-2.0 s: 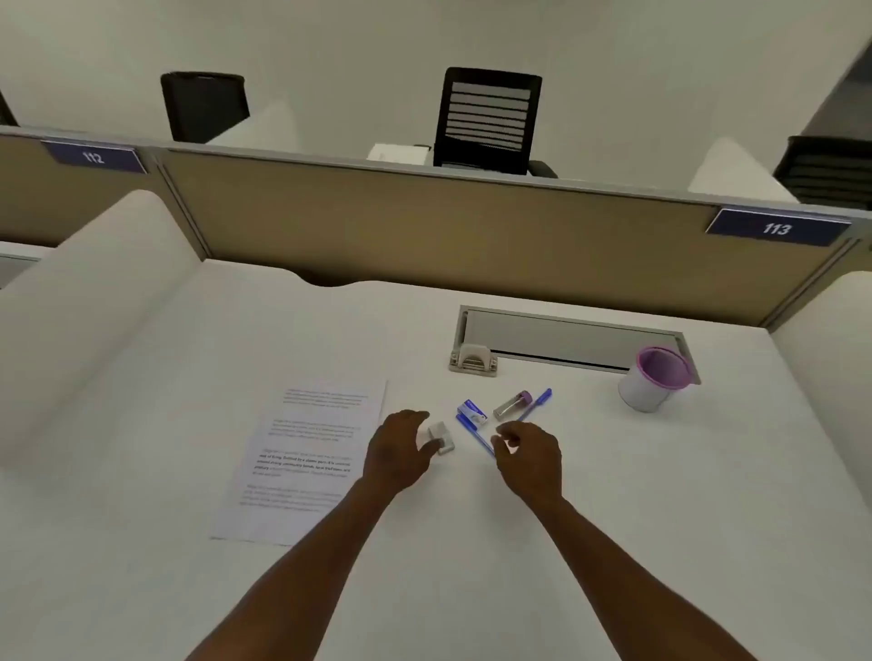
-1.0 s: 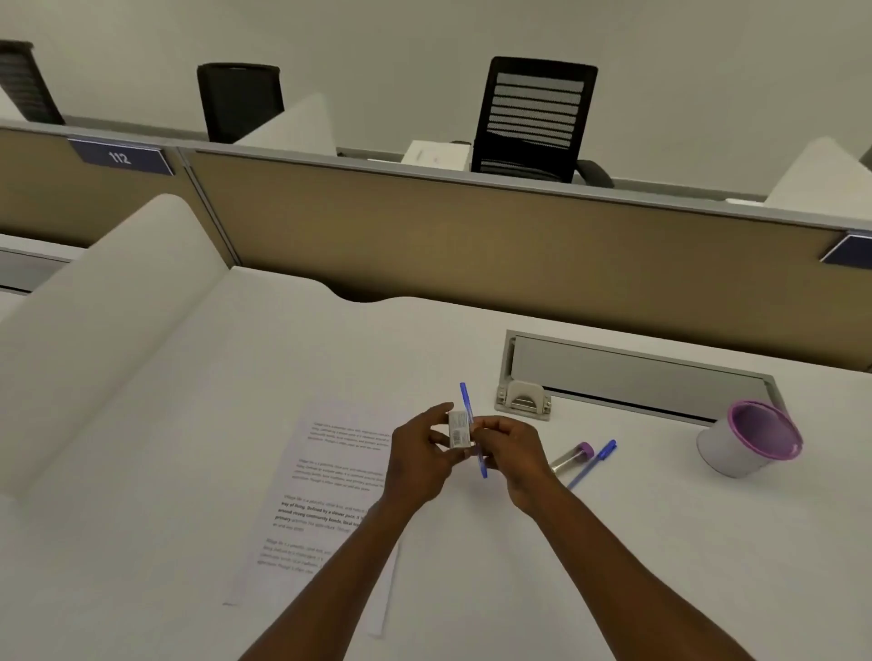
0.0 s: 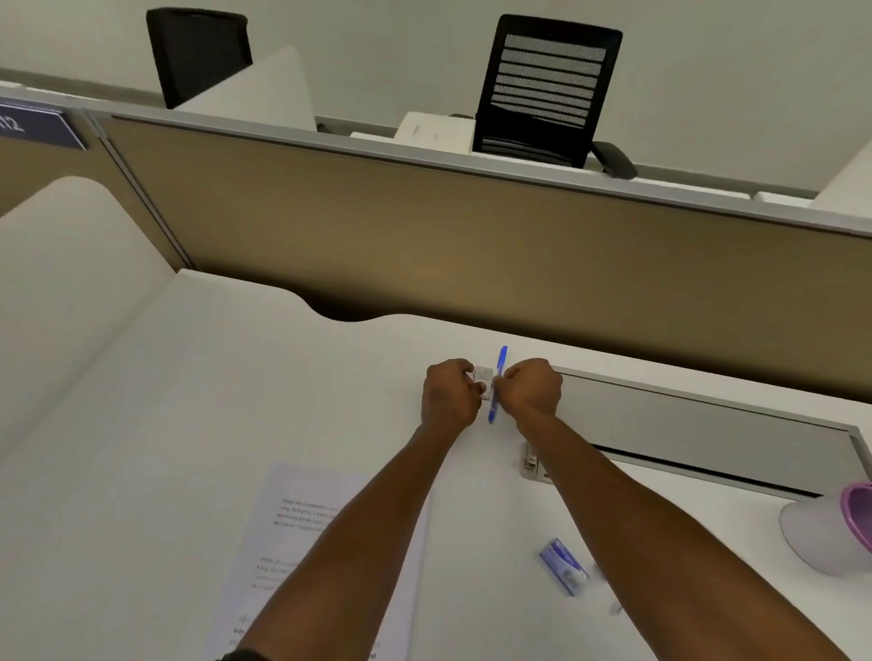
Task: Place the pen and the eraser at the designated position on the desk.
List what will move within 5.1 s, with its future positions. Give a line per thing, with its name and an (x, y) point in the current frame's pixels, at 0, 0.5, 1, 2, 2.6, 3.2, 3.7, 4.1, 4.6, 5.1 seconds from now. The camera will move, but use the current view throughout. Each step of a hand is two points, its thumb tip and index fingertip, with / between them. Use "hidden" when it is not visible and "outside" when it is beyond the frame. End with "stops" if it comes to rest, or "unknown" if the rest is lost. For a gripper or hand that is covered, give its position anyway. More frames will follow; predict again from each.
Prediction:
blue and white eraser: (563, 566) (563, 566) (563, 566) (497, 502) (440, 375) (451, 375) (459, 377) stops
small tube with purple cap: (624, 562) (624, 562) (624, 562) (577, 546) (474, 382) stops
blue pen: (616, 608) (616, 608) (616, 608) (616, 608) (616, 608) (616, 608) (616, 608) (616, 608) (534, 563) (414, 379)
left hand: (484, 383)/(471, 374) (483, 379)/(466, 370) (562, 534)/(542, 513) (507, 544)/(494, 487) (444, 392)/(442, 357) (445, 390)/(437, 354) (453, 386)/(440, 356) (453, 421)/(437, 390) (537, 607)/(533, 576) (420, 382)/(412, 379)
right hand: (496, 371)/(509, 380) (522, 370)/(522, 374) (654, 555)/(647, 553) (572, 528)/(574, 518) (474, 365)/(488, 368) (495, 356)/(495, 368) (569, 425)/(565, 424) (637, 537)/(683, 536) (530, 580)/(533, 558) (460, 516)/(458, 508)

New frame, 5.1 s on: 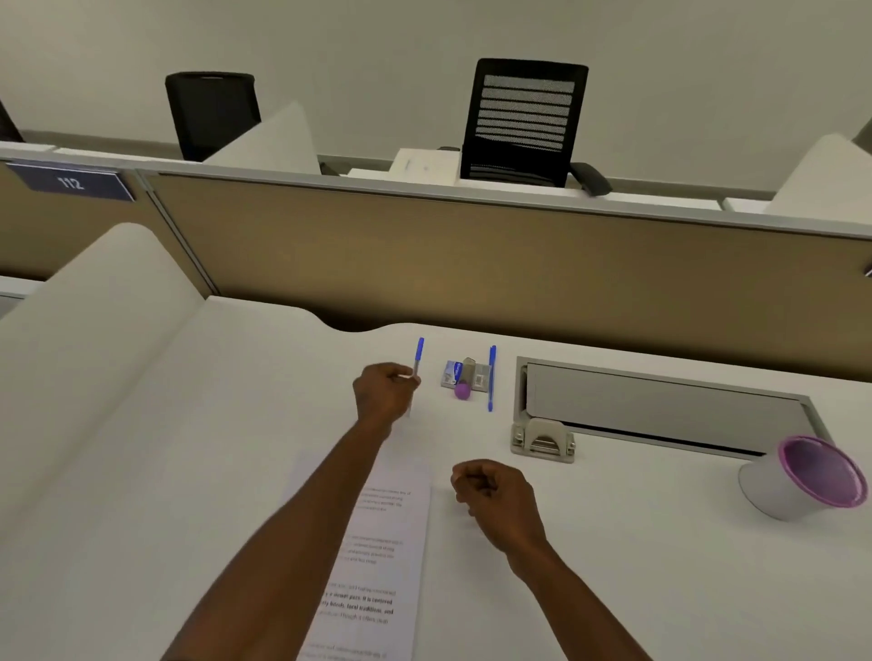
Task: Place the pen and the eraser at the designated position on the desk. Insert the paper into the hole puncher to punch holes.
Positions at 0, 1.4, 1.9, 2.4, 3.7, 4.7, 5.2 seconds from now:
blue pen: (414, 372) (443, 373) stops
printed paper sheets: (361, 559) (361, 559) (361, 559) (361, 559) (348, 564) (458, 593) (512, 541)
left hand: (419, 374)/(412, 373) (418, 391)/(416, 383) (379, 477)/(386, 468) (275, 647)/(275, 631) (246, 632)/(246, 604) (379, 586)/(383, 578) (398, 543)/(417, 549)
right hand: (456, 478)/(454, 472) (469, 493)/(466, 488) (458, 535)/(460, 523) (416, 650)/(426, 617) outside/(397, 621) (515, 518)/(517, 520) (601, 537)/(595, 535)

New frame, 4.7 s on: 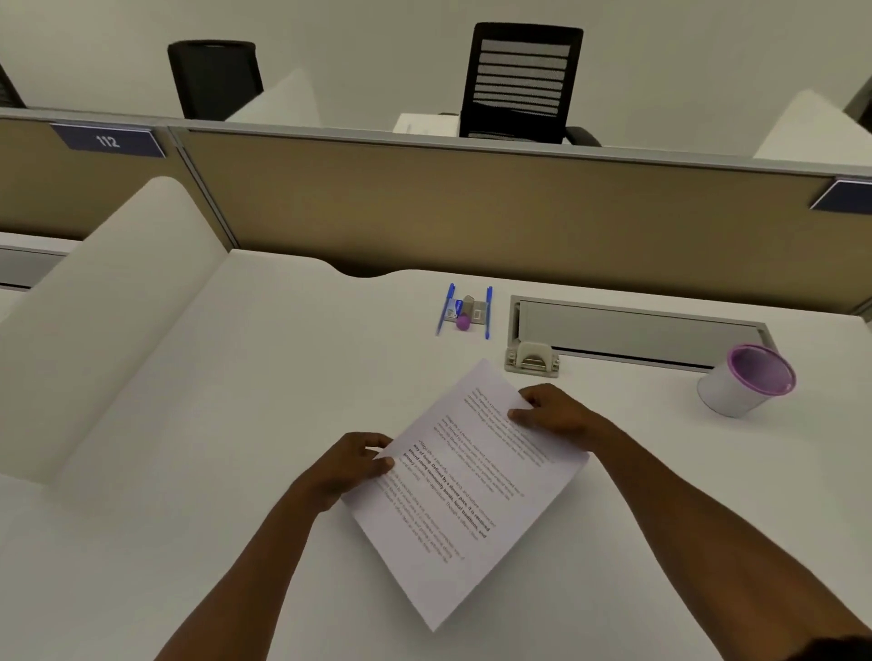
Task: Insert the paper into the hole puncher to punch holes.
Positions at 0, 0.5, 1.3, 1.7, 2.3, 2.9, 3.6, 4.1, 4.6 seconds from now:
printed paper sheets: (461, 484) (506, 446) (529, 441) (530, 436) stops
left hand: (398, 458)/(400, 455) (411, 432)/(426, 437) (444, 404)/(446, 408) (442, 398)/(442, 399) (444, 394)/(445, 395) (444, 393)/(446, 394) (448, 385)/(452, 388) (447, 387)/(453, 390) (460, 361)/(449, 370)
right hand: (506, 410)/(509, 414) (577, 425)/(573, 427) (621, 416)/(611, 428) (623, 412)/(613, 419) (623, 420)/(613, 433) (621, 417)/(612, 427) (623, 416)/(615, 425) (623, 404)/(616, 419) (623, 382)/(621, 397)

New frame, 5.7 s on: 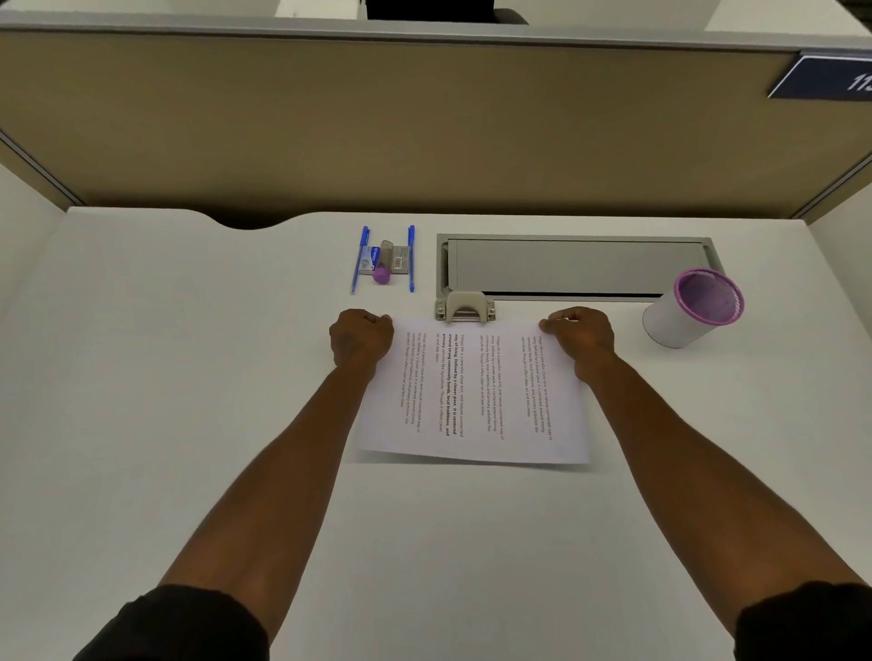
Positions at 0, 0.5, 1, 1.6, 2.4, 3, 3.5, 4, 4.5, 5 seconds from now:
left hand: (387, 313)/(381, 326) (385, 313)/(389, 311) (385, 306)/(385, 305) (386, 306)/(382, 300) (386, 305)/(380, 301) (381, 305)/(374, 298) (441, 356)/(418, 318) (435, 360)/(421, 324) stops
right hand: (540, 321)/(548, 320) (530, 320)/(532, 318) (528, 314)/(530, 313) (527, 314)/(529, 311) (526, 313)/(526, 310) (522, 312)/(527, 309) (473, 310)/(472, 293) (477, 332)/(465, 299) (478, 327)/(463, 300) (476, 318)/(463, 300)

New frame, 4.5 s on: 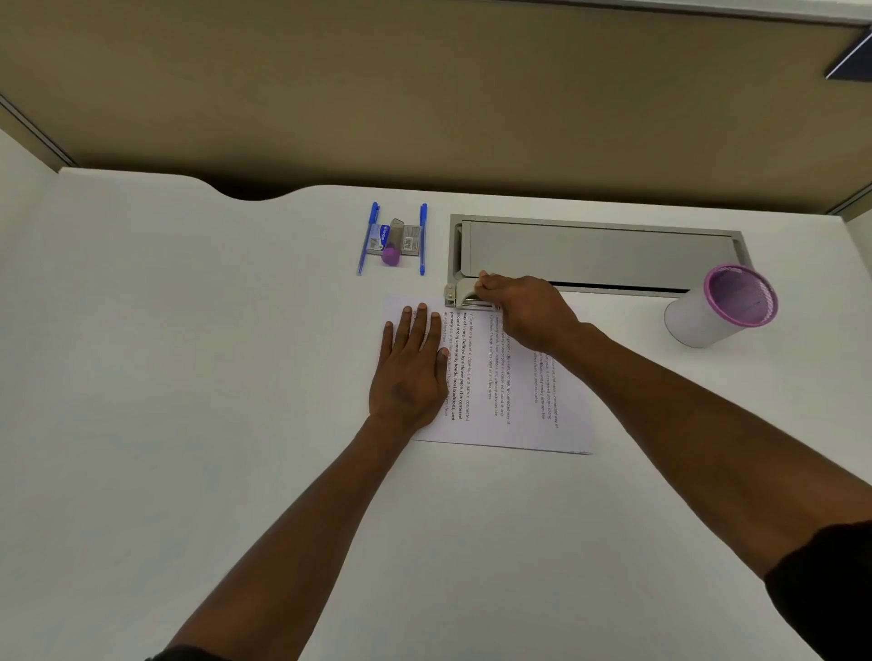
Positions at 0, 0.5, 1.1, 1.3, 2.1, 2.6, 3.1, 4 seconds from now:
printed paper sheets: (481, 373) (481, 373) (481, 373) (481, 373) (481, 373) (485, 372) (480, 382) (464, 430)
left hand: (444, 349)/(432, 311) (443, 350)/(432, 312) (443, 349)/(432, 312) (442, 349)/(432, 311) (453, 347)/(431, 317) (467, 298)/(466, 264) (469, 317)/(468, 279) (449, 354)/(444, 336)
right hand: (491, 316)/(476, 287) (490, 307)/(477, 287) (504, 285)/(496, 264) (522, 293)/(526, 270) (529, 328)/(538, 300) (518, 307)/(520, 297) (520, 303)/(520, 309) (506, 341)/(503, 347)

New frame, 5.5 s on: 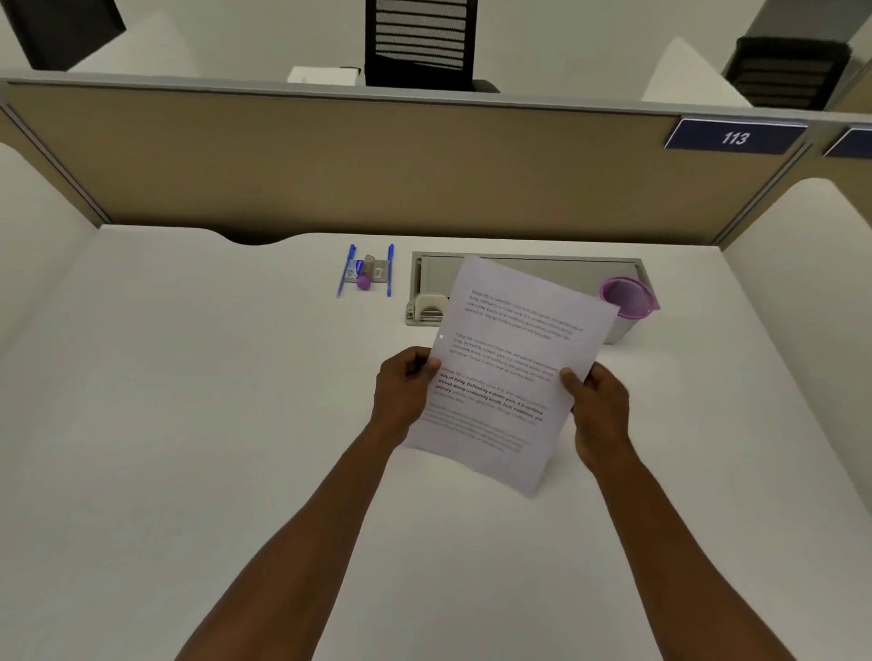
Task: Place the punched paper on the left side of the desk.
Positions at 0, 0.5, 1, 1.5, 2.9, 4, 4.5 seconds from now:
printed paper sheets: (504, 371) (557, 340) (590, 345) (595, 339) (603, 326) (594, 325) (602, 322)
left hand: (435, 361)/(443, 361) (504, 365)/(495, 339) (522, 360)/(523, 348) (530, 352)/(532, 338) (525, 330)/(528, 319) (520, 335)/(521, 321) (525, 341)/(532, 323)
right hand: (560, 373)/(562, 359) (604, 353)/(604, 335) (640, 350)/(644, 337) (641, 349)/(646, 333) (631, 338)/(631, 324) (627, 340)/(622, 327) (636, 342)/(635, 328)

